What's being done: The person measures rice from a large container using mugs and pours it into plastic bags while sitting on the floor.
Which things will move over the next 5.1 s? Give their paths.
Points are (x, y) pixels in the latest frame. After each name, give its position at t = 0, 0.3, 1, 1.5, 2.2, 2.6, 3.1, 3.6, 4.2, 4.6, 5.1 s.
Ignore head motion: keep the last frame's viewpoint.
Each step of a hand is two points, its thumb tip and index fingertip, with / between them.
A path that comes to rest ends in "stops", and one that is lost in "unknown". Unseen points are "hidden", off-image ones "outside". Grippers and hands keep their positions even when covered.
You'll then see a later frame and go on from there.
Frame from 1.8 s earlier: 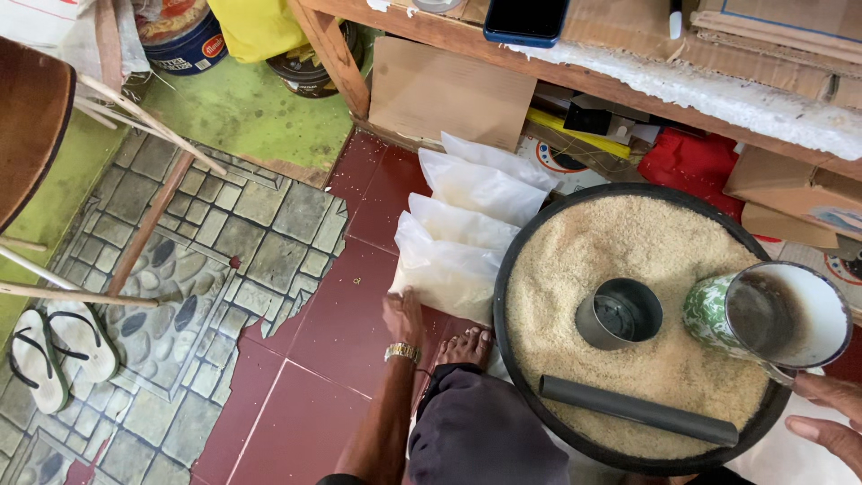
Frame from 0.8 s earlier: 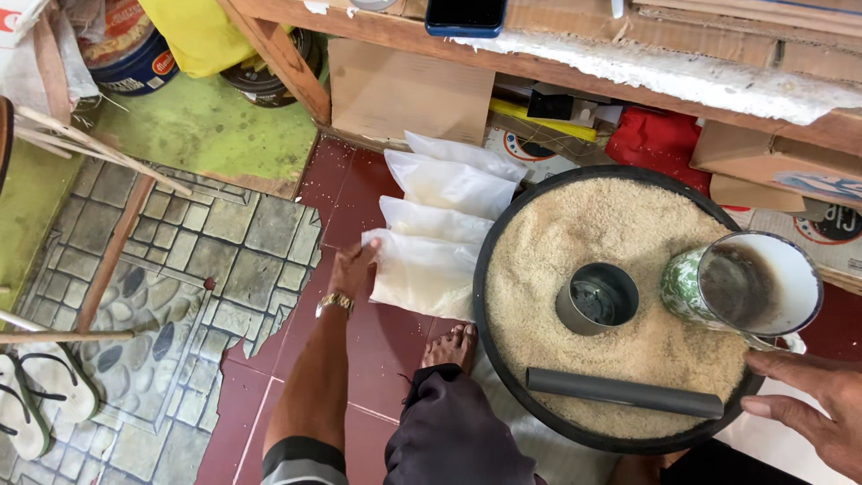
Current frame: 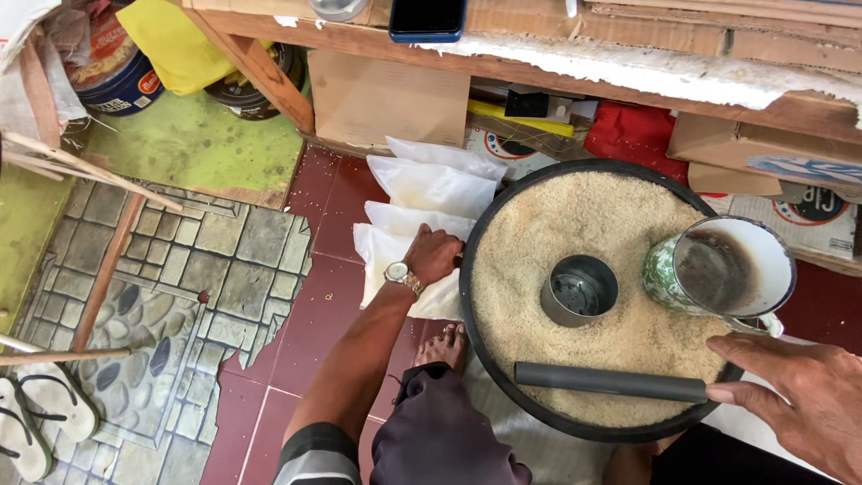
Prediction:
green and white enamel mug: (717, 269) (717, 269) (717, 269) (718, 267) (682, 245) (725, 243) (719, 242) (663, 275) (668, 289) (698, 295) (771, 280)
metal measuring cup: (579, 291) (579, 291) (579, 291) (584, 289) (522, 214) (558, 228) (550, 231) (550, 231) (550, 231) (550, 231) (542, 238)
left hand: (442, 259)/(447, 264) (458, 239)/(437, 244) (536, 235)/(511, 239) (585, 279)/(545, 273) (499, 246)/(486, 234) (539, 201)/(528, 227) (533, 280)/(509, 260) (559, 285)/(536, 272) (667, 293)/(616, 282) (683, 269)/(660, 240) (526, 242)/(515, 216)
right hand: (712, 390)/(710, 339) (720, 397)/(717, 341) (789, 353)/(797, 336) (760, 321)/(774, 307) (714, 293)/(721, 288) (761, 293)/(753, 293) (706, 307)/(700, 309) (644, 323)/(654, 339) (686, 322)/(693, 337) (720, 307)/(760, 326) (815, 306)/outside

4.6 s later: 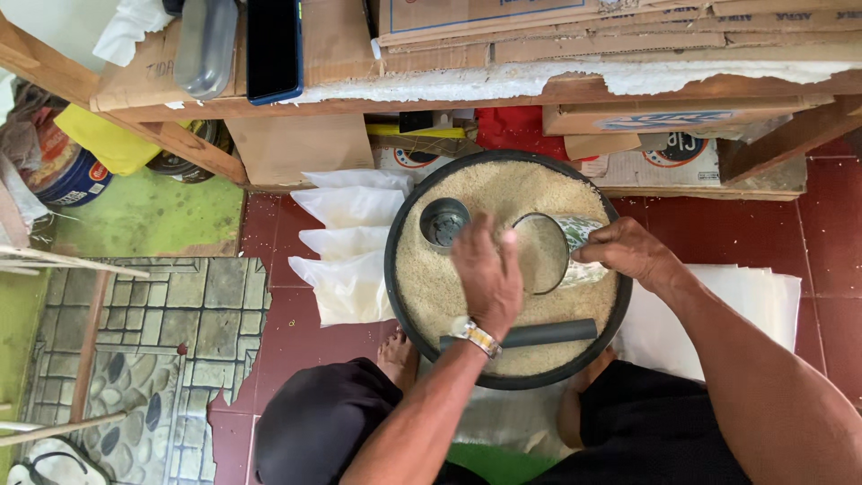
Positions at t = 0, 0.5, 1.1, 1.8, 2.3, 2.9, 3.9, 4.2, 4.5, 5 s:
green and white enamel mug: (559, 252) (580, 229) (581, 221) (590, 208) (590, 212) (595, 210) (610, 212) (598, 216) (588, 213) (592, 210)
metal measuring cup: (444, 225) (451, 233) (512, 253) (509, 255) stops
left hand: (508, 236)/(499, 216) (438, 239)/(426, 219) (497, 266)/(488, 252) (488, 260)/(481, 244) (535, 322)/(517, 337) (410, 228)/(382, 250) (375, 217)/(374, 233) stops
right hand: (575, 257)/(603, 266) (608, 242)/(636, 257) (605, 236)/(650, 251) (599, 226)/(645, 240) (604, 228)/(656, 238) (612, 230)/(667, 244) (616, 228)/(670, 250) (608, 234)/(666, 256) (601, 233)/(649, 259) (602, 229)/(646, 255)

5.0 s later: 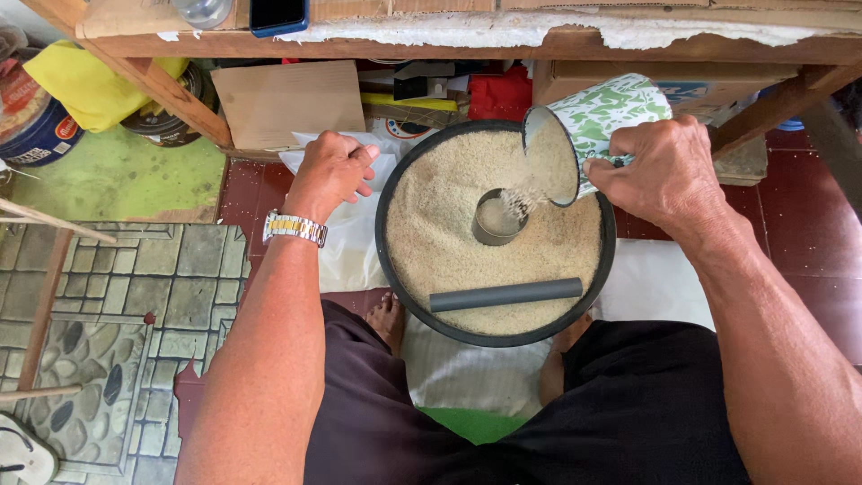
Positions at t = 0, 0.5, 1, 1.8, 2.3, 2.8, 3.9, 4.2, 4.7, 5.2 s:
left hand: (376, 150)/(373, 170) (374, 150)/(370, 171) (374, 152)/(371, 170) (374, 152)/(372, 170) (377, 152)/(374, 173) (381, 153)/(376, 174) (385, 156)/(380, 177) (383, 156)/(375, 181) (388, 153)/(361, 173) (374, 160)/(355, 182)
right hand: (598, 162)/(639, 182) (594, 165)/(641, 182) (602, 162)/(646, 182) (603, 166)/(649, 185) (598, 168)/(639, 187) (605, 164)/(632, 176) (597, 168)/(615, 166) (592, 170)/(619, 179) (588, 169)/(619, 179) (588, 171)/(627, 186)

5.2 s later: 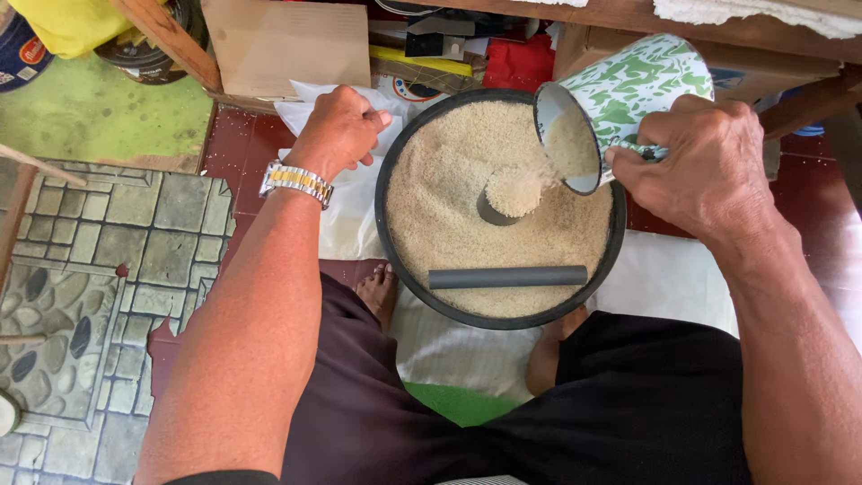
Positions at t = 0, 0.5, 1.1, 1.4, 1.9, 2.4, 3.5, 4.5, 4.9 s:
green and white enamel mug: (620, 108) (633, 113) (642, 89) (648, 93) (659, 77) (655, 54) (460, 82) (470, 98) (488, 99)
left hand: (386, 119)/(364, 141) (398, 115)/(390, 139) (440, 137)/(416, 140) (484, 124)/(492, 97) (550, 127)/(564, 93) (550, 105)/(547, 113) (450, 40)/(441, 94) (446, 74)/(449, 108) (464, 76)/(468, 111)
right hand: (623, 152)/(666, 173) (682, 130)/(729, 143) (685, 98)/(750, 125) (702, 103)/(741, 141) (716, 96)/(766, 124) (709, 73)/(765, 107) (587, 145)/(617, 106) (548, 162)/(547, 134) (563, 205)/(543, 192)

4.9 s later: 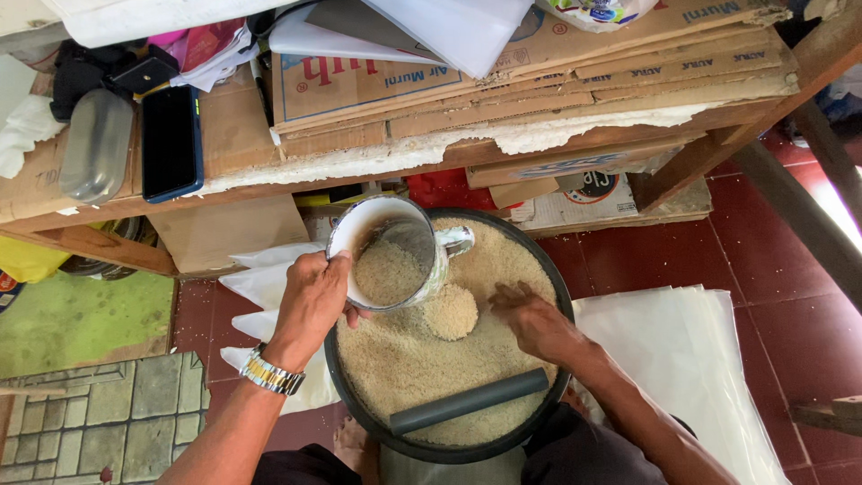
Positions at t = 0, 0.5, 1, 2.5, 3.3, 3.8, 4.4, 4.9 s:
green and white enamel mug: (388, 255) (469, 266) (508, 252) stops
gray plastic pipe: (469, 401) (469, 401) (469, 401) (441, 403) (467, 351) (473, 335) (481, 307) (484, 301)
left hand: (346, 259)/(360, 287) (421, 248)/(426, 275) (358, 245)/(366, 263) (383, 279)/(351, 314) (398, 320)/(402, 331) (406, 298)/(410, 309) (418, 267)/(422, 274) (418, 260)/(427, 265)
right hand: (503, 315)/(481, 305) (506, 283)/(519, 304) (544, 257)/(541, 277) (525, 379)/(507, 353) (529, 367)/(529, 338) (526, 359)/(530, 334) (529, 336)/(533, 316) (535, 333)/(540, 314)

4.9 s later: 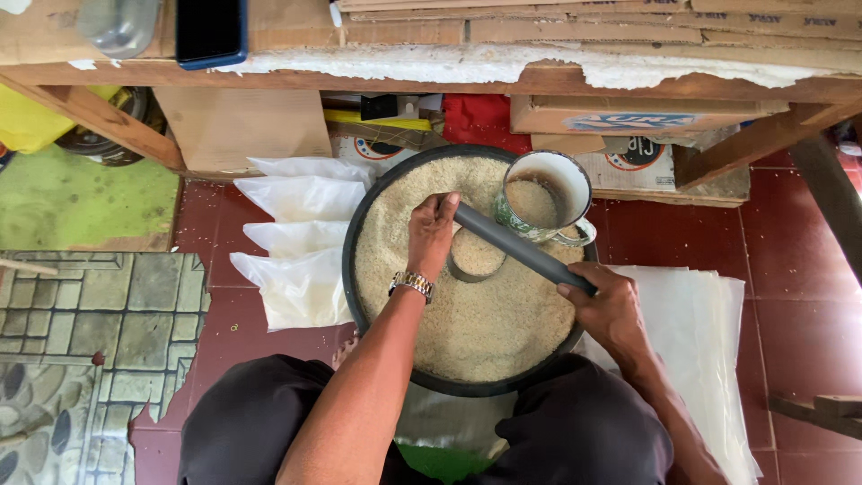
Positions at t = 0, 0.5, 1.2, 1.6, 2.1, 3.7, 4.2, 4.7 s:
gray plastic pipe: (516, 247) (408, 241) (376, 277) (383, 283) (387, 290) stops
empty clear plastic bag: (676, 350) (676, 350) (676, 350) (676, 350) (682, 378) outside outside outside
left hand: (453, 194)/(459, 203) (414, 203)/(417, 220) (385, 274)/(365, 258) (384, 264)/(357, 250) (383, 253)/(361, 241) (415, 246)/(409, 235) (645, 301)/(618, 279) (412, 143)/(432, 137)
right hand: (559, 287)/(568, 270) (555, 279)/(550, 259) (699, 460)/(688, 455) (701, 457)/(721, 449) (692, 431)/(689, 435) outside unknown

